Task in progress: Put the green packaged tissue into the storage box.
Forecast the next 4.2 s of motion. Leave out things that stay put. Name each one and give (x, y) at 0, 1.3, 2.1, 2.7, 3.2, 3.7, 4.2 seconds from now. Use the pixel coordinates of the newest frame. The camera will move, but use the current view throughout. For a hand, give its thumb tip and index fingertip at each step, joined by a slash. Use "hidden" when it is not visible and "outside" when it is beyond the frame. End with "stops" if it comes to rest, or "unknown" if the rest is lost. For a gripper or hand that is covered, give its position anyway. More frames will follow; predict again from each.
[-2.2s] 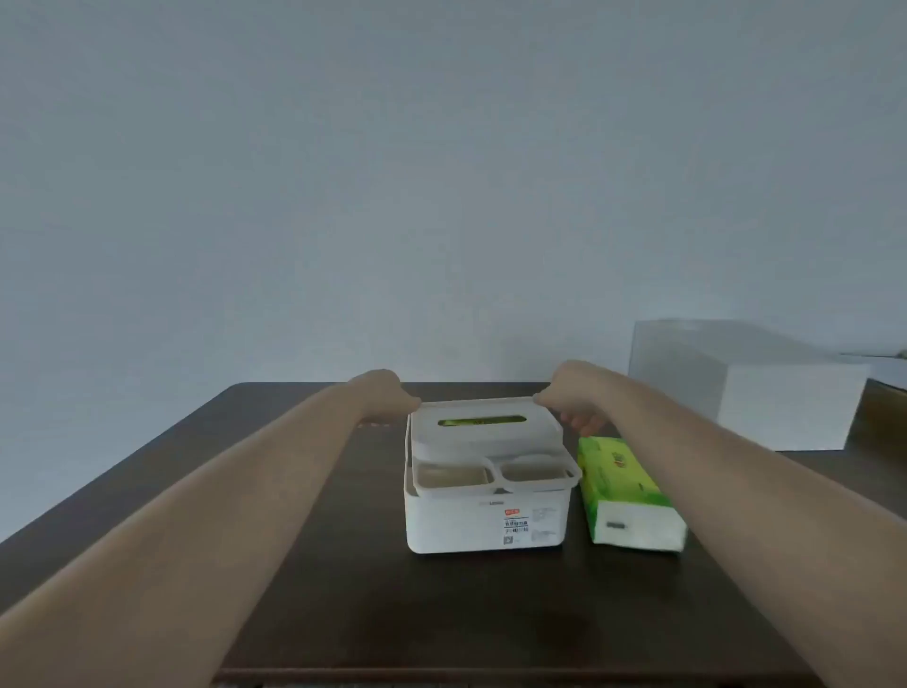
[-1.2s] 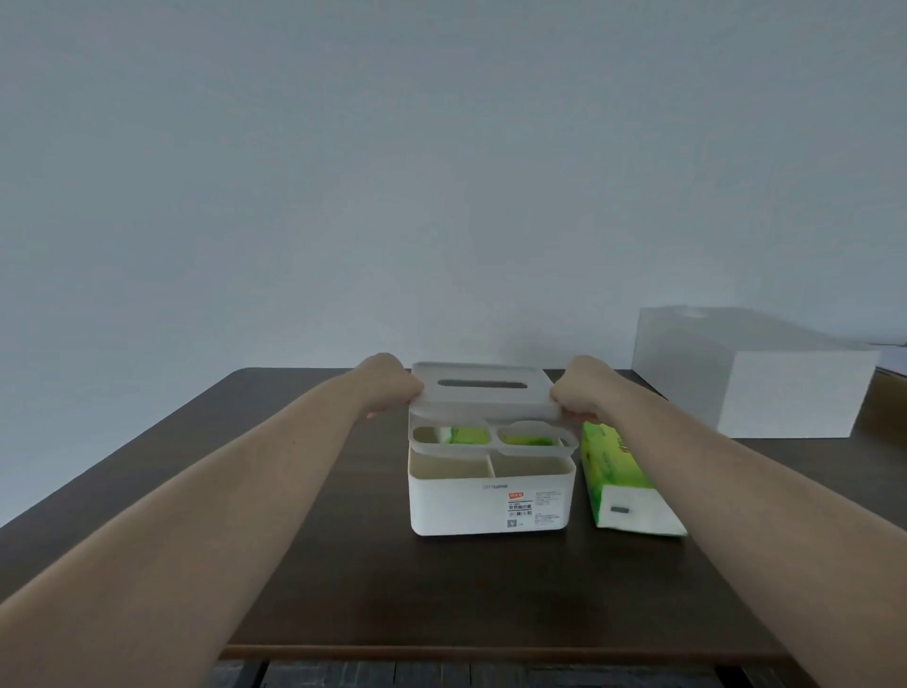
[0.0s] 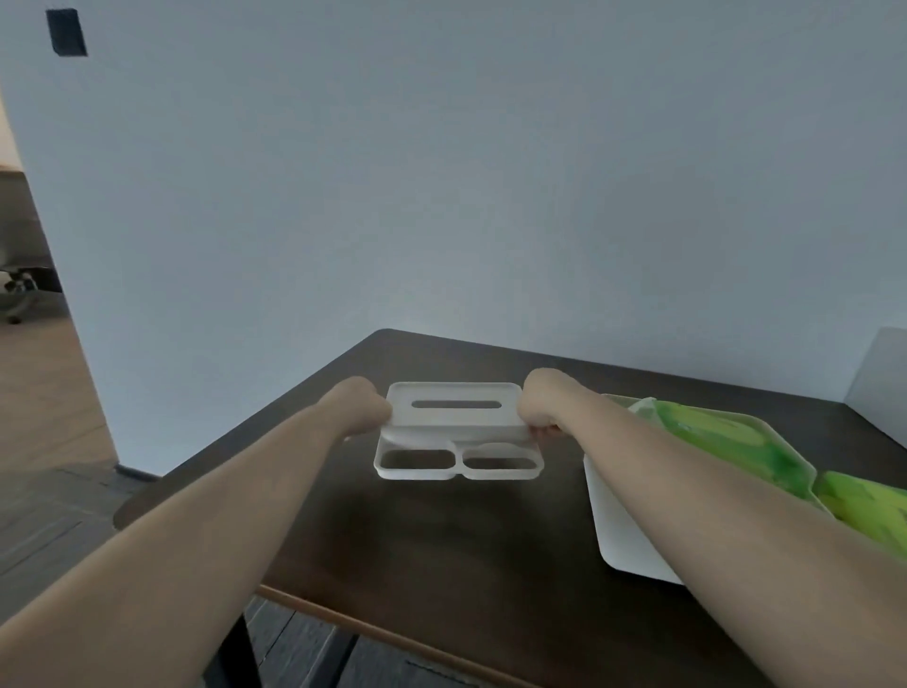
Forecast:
white slotted box lid: (456, 427) (482, 446) stops
green tissue pack: (720, 447) (720, 447) (737, 428) (645, 377) hidden hidden hidden
green and yellow tissue pack: (870, 511) (870, 511) outside (862, 418) (723, 419) (708, 447) (712, 449)
left hand: (369, 416)/(367, 418) (575, 379)/(559, 399) (649, 368)/(655, 368) (590, 360)/(593, 368) (563, 361)/(542, 377) (523, 364)/(507, 366) (465, 364)/(458, 373)
right hand: (543, 425)/(544, 432) (727, 370)/(714, 380) (828, 520)/(851, 460) (809, 396)/(828, 332) (689, 432)/(647, 336) (695, 476)/(609, 419) (610, 359)/(600, 355)

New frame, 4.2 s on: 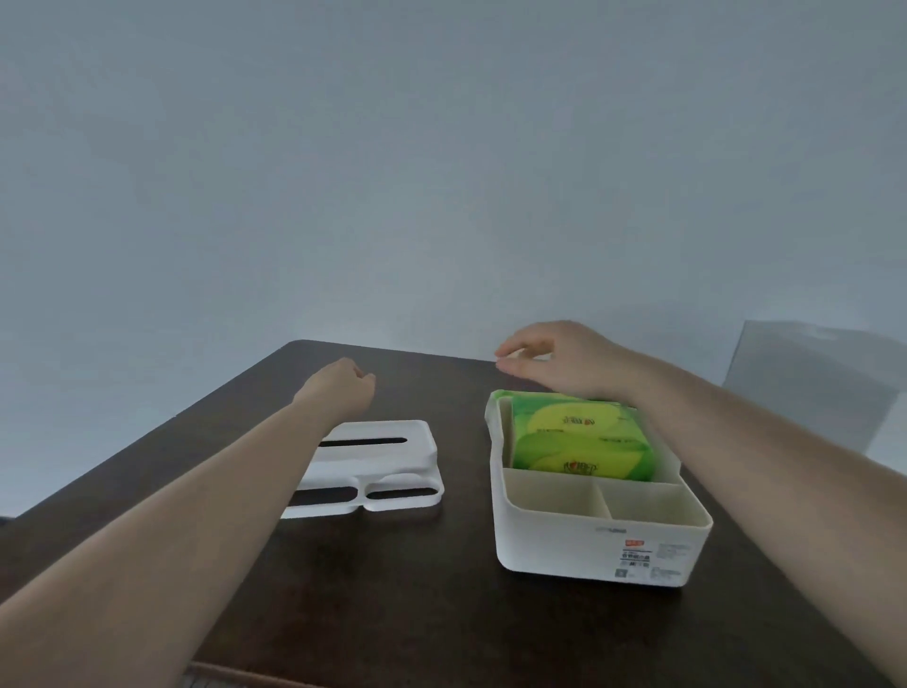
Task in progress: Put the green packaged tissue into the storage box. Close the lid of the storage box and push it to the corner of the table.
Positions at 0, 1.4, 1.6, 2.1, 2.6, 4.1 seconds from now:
white slotted box lid: (359, 462) (379, 395) (449, 370) (609, 423) (600, 442) (589, 449)
left hand: (366, 374)/(359, 384) (296, 372)/(284, 385) (355, 344)/(349, 355) (503, 376)/(511, 387) (498, 399)/(504, 397) (497, 419)/(511, 432)
right hand: (496, 363)/(490, 360) (446, 372)/(446, 366) (517, 341)/(521, 332) (662, 416)/(674, 425) (659, 434)/(657, 446) (661, 431)/(645, 433)

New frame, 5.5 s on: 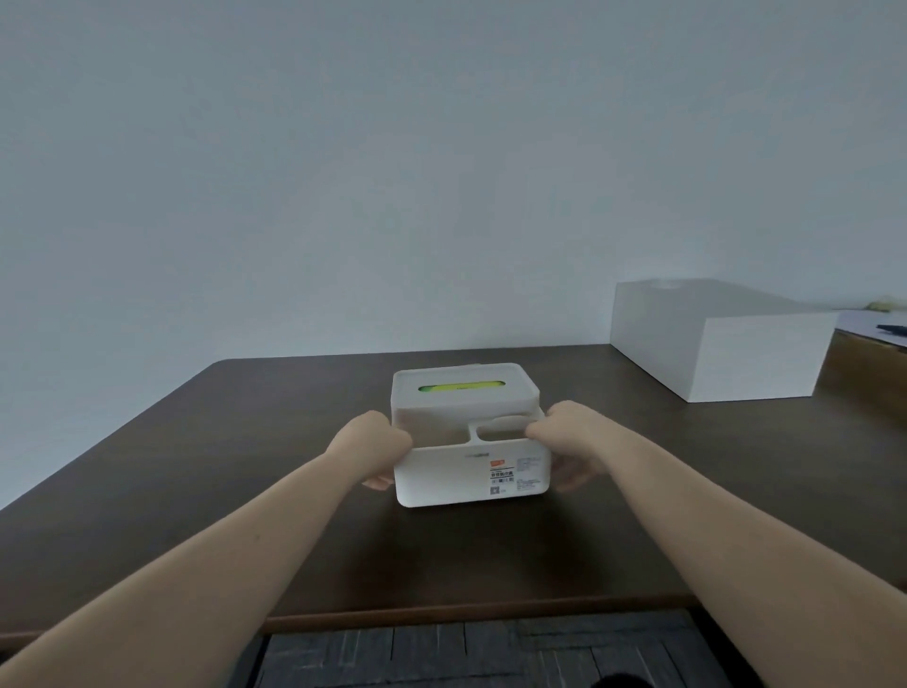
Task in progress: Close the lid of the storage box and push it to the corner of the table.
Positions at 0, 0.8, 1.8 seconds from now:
white slotted box lid: (466, 401) (573, 332) (594, 320)
white storage box: (471, 454) (574, 372) (596, 349)
green and yellow tissue pack: (462, 389) (572, 318) (590, 313)
left hand: (389, 446)/(397, 460) (520, 357)/(525, 360) (551, 336)/(553, 360)
right hand: (538, 433)/(534, 440) (639, 358)/(633, 355) (644, 349)/(641, 343)

